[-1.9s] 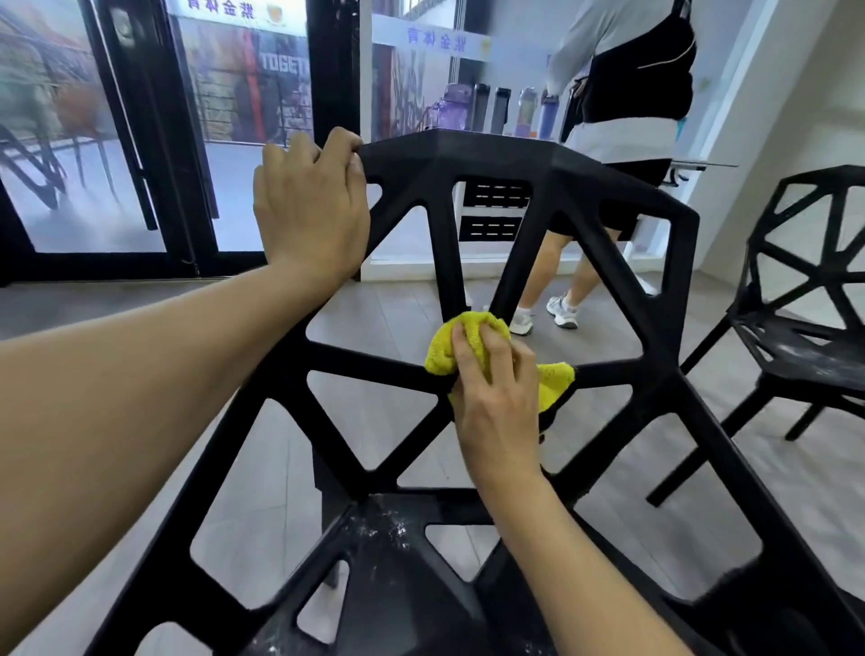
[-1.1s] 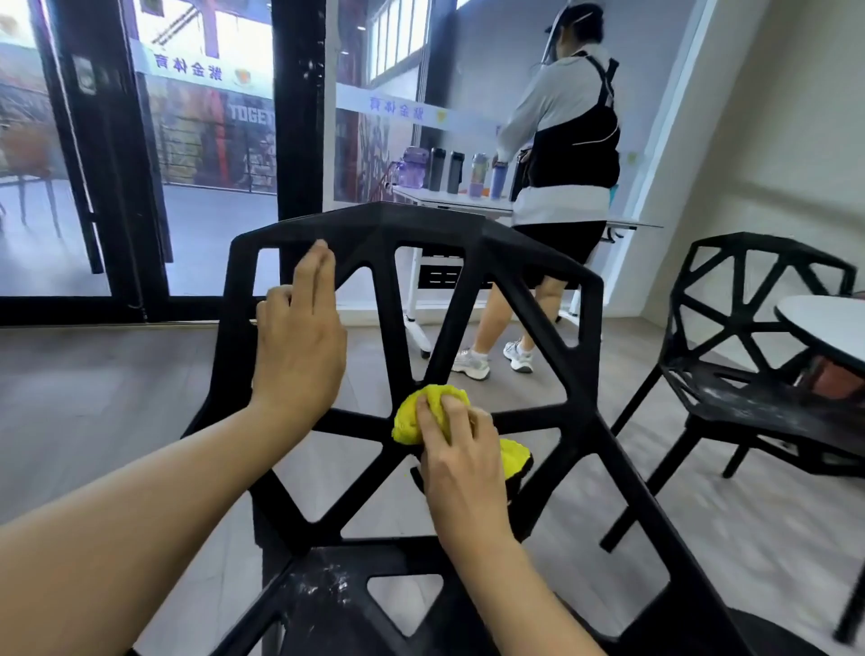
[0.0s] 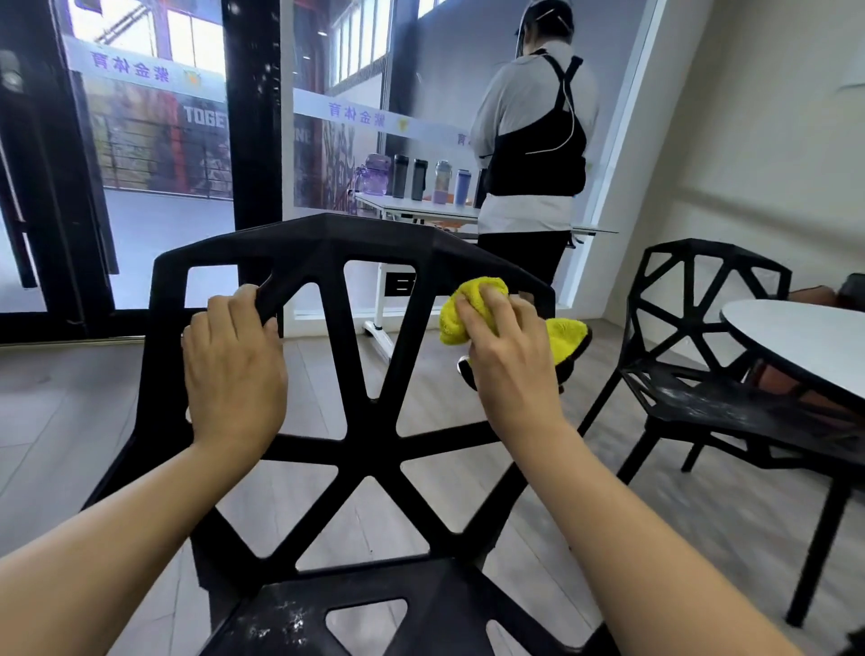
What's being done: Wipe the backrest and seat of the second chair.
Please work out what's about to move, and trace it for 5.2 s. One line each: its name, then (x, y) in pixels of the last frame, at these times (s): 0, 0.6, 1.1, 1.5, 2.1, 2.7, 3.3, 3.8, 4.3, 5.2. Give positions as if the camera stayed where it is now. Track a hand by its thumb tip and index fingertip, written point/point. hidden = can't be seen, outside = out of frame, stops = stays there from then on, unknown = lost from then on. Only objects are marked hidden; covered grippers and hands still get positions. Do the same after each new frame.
yellow cleaning cloth with black trim: (495, 319) (549, 306) (471, 326) (403, 399) (286, 250) (216, 341) (289, 294) (194, 365) (142, 449) (225, 558)
left hand: (263, 326)/(244, 297) (263, 325)/(244, 300) (263, 328)/(248, 295) (263, 340)/(258, 293) (117, 517)/(108, 409) (115, 493)/(126, 410) (115, 489)/(131, 406) (116, 476)/(131, 413) (38, 559)/(89, 512) (32, 562)/(74, 530)
right hand: (488, 341)/(473, 296) (537, 340)/(535, 292) (467, 350)/(462, 302) (387, 432)/(388, 381) (272, 275)/(266, 218) (231, 385)/(207, 331) (292, 341)/(287, 276) (202, 385)/(191, 338) (153, 464)/(157, 415) (232, 557)/(236, 553)

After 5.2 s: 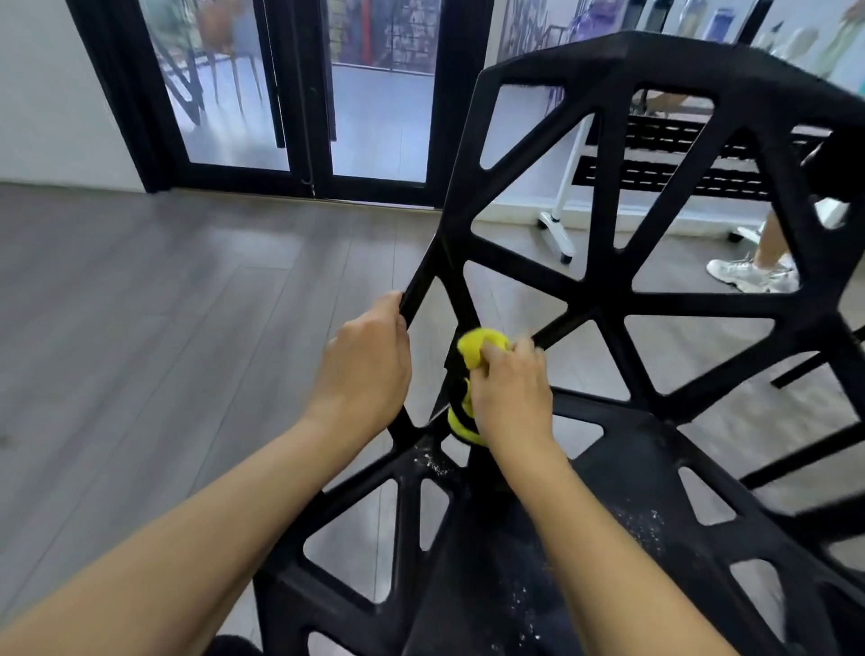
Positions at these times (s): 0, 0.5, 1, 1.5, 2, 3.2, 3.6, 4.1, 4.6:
yellow cleaning cloth with black trim: (478, 360) (442, 268) (450, 314) (520, 383) (517, 391) (454, 478) (521, 399) (614, 422) (611, 420)
left hand: (395, 311)/(408, 301) (395, 308)/(413, 298) (395, 308)/(408, 294) (393, 309)/(407, 305) (375, 357)/(387, 302) (375, 366)/(384, 308) (381, 399)/(404, 382) (472, 431)/(459, 414) (453, 434)/(450, 417)
right hand: (486, 360)/(485, 360) (452, 270)/(441, 251) (461, 290)/(449, 287) (518, 385)/(516, 366) (506, 398)/(507, 385) (436, 498)/(442, 452) (500, 391)/(505, 389) (556, 400)/(555, 389) (590, 407)/(591, 406)

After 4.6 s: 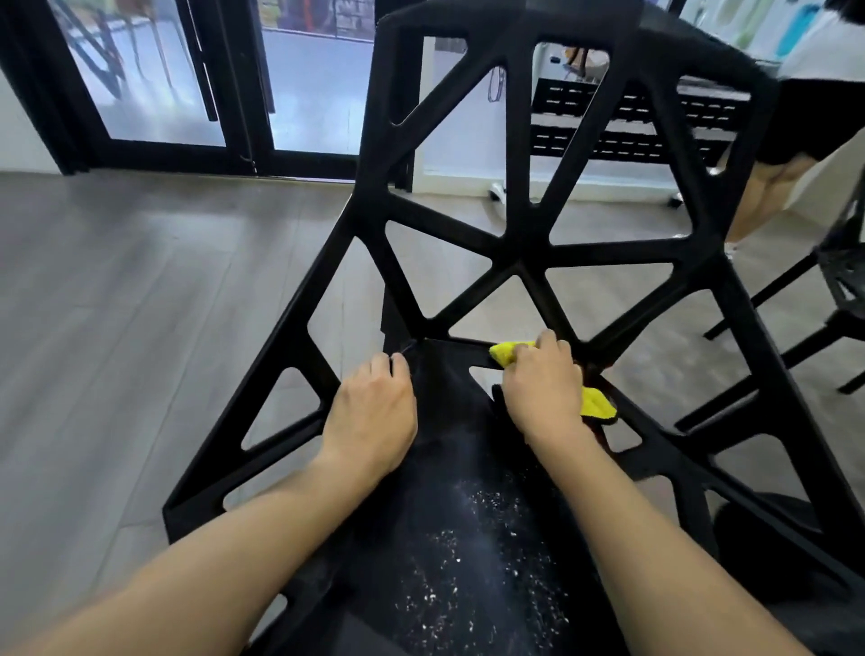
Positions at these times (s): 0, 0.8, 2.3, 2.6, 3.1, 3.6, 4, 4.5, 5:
yellow cleaning cloth with black trim: (541, 375) (497, 354) (594, 400) (571, 397) (460, 419) (439, 374) (405, 407) (286, 504) (621, 528)
left hand: (388, 400)/(385, 384) (386, 400)/(383, 369) (378, 404)/(386, 375) (379, 381)/(386, 354) (293, 511)/(303, 462) (303, 494)/(311, 443) (220, 396)/(267, 400) (209, 374)/(237, 363) (325, 457)/(336, 438)
right hand: (521, 364)/(523, 363) (457, 341)/(453, 339) (570, 371)/(582, 380) (543, 394)/(550, 369) (433, 423)/(425, 396) (424, 368)/(414, 346) (393, 389)/(381, 376) (246, 497)/(258, 455) (589, 500)/(585, 511)

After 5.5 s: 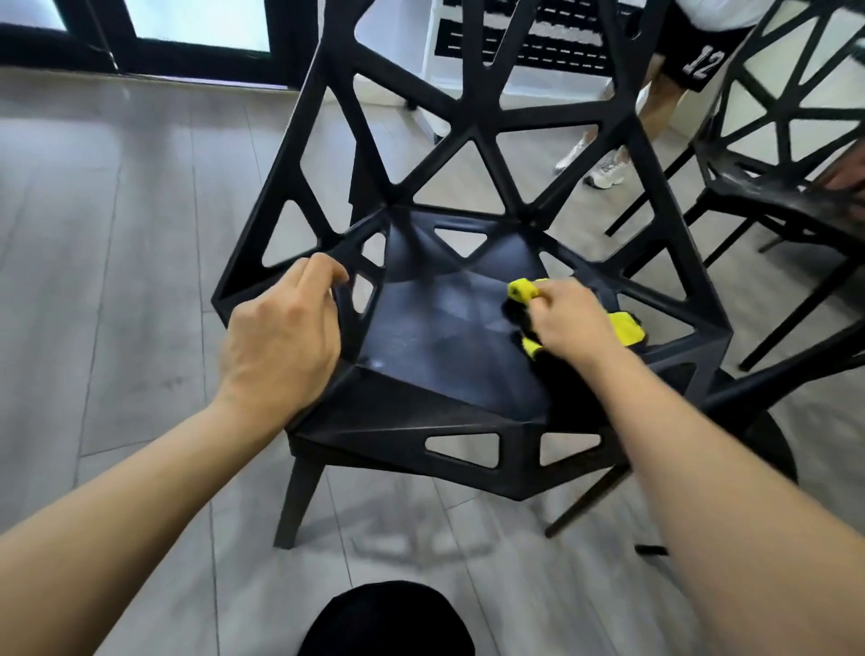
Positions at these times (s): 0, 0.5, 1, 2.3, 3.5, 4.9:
yellow cleaning cloth with black trim: (561, 319) (426, 373) (388, 413) (620, 365) (554, 328) (574, 193)
left hand: (323, 287)/(336, 279) (316, 281)/(330, 272) (316, 284)/(326, 282) (546, 372)/(525, 344) (529, 380)/(515, 363) (531, 378)/(517, 348)
right hand: (532, 303)/(537, 319) (404, 360)/(396, 349) (317, 418)/(328, 394) (600, 361)/(589, 330) (539, 328)/(520, 318) (525, 201)/(521, 200)

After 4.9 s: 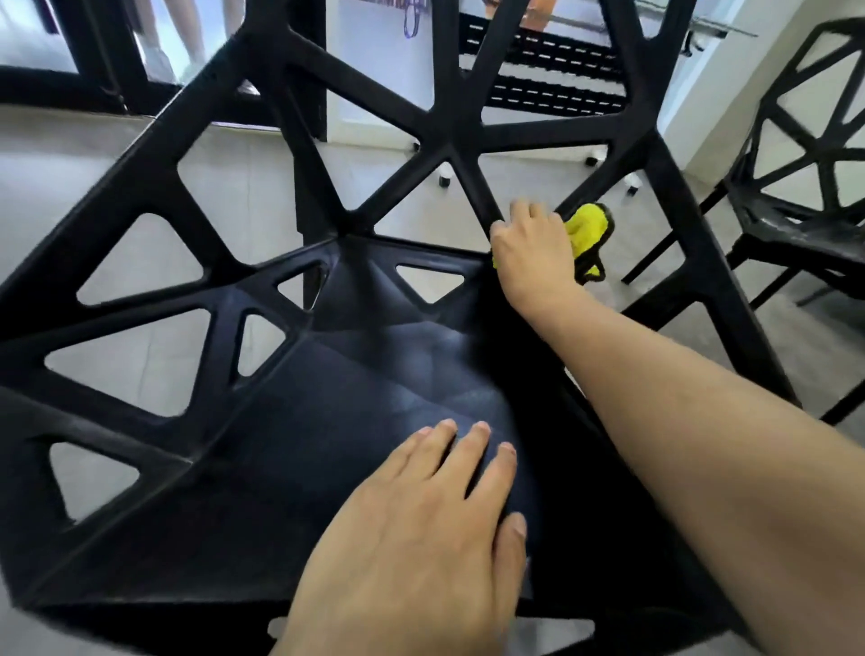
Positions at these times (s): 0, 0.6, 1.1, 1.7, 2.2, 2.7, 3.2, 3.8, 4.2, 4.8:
yellow cleaning cloth with black trim: (578, 235) (477, 374) (588, 488) (647, 529) (603, 337) (602, 281) (487, 307) (567, 536) (761, 464) (686, 236)
left hand: (502, 525)/(489, 461) (505, 508)/(481, 427) (489, 499)/(470, 445) (490, 509)/(476, 474) (488, 510)/(476, 480) (485, 520)/(469, 468) (485, 507)/(472, 452) (489, 501)/(475, 422) (490, 513)/(480, 495) (483, 524)/(468, 471)
right hand: (516, 244)/(511, 243) (447, 373)/(452, 348) (568, 503)/(541, 465) (620, 536)/(600, 486) (569, 364)/(554, 344) (552, 313)/(554, 309) (478, 307)/(482, 291) (532, 567)/(525, 500) (764, 486)/(757, 438) (691, 247)/(716, 235)

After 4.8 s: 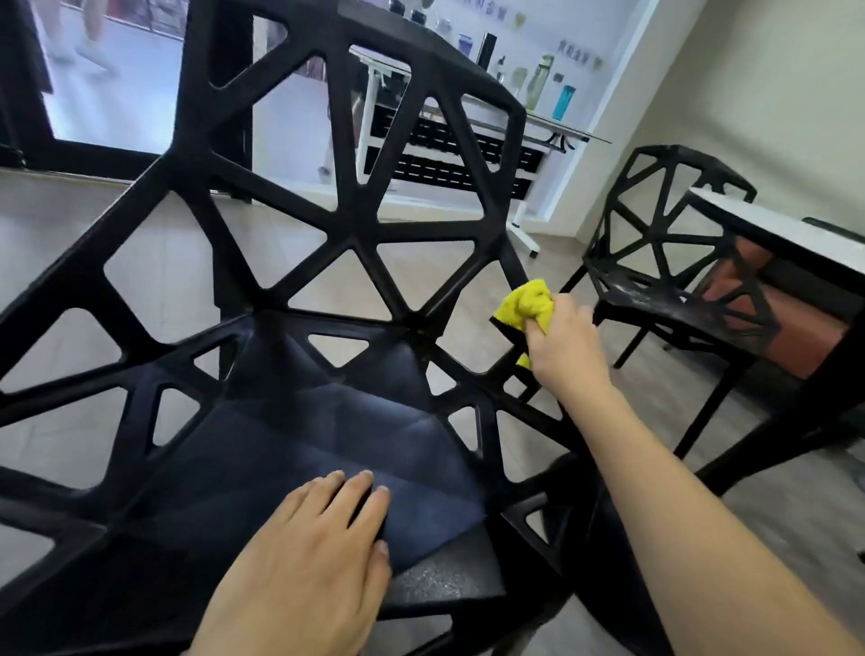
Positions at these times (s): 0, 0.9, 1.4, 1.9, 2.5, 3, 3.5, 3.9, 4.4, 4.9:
yellow cleaning cloth with black trim: (528, 311) (587, 426) (453, 573) (254, 643) (115, 613) outside (248, 387) (298, 336) (312, 317) (440, 339)
left hand: (368, 552)/(362, 511) (371, 529)/(368, 516) (175, 512)/(218, 473) (84, 545)/(130, 493) outside outside (72, 416)/(89, 344) (170, 462)/(152, 436) (162, 462)/(156, 433) (165, 459)/(163, 426)
right hand: (531, 319)/(549, 310) (597, 430)/(599, 436) (447, 604)/(445, 534) outside/(244, 592) (67, 655)/(91, 562) outside (198, 393)/(222, 361) (265, 336)/(271, 333) (264, 312)/(262, 307) (404, 335)/(408, 330)

